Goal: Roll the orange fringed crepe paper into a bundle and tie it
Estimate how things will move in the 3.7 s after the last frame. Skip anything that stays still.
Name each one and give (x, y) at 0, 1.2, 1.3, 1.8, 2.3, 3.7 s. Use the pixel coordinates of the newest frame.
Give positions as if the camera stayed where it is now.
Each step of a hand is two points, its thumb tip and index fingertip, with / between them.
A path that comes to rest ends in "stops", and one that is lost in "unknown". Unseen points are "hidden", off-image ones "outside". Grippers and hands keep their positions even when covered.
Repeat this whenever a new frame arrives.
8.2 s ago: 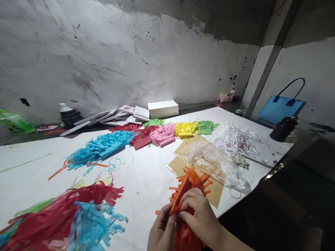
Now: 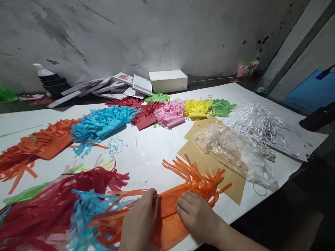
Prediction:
orange fringed crepe paper sheet: (169, 209) (171, 214) (170, 213) (174, 213) (174, 212) (176, 211)
left hand: (157, 195)/(157, 200) (159, 214)/(159, 217) (162, 216)/(162, 216) (164, 226)/(167, 231) (163, 222)/(169, 223) (162, 223)/(173, 224)
right hand: (180, 210)/(177, 212) (186, 207)/(183, 211) (182, 215)/(182, 222) (187, 210)/(188, 217) (187, 208)/(185, 214) (192, 207)/(189, 216)

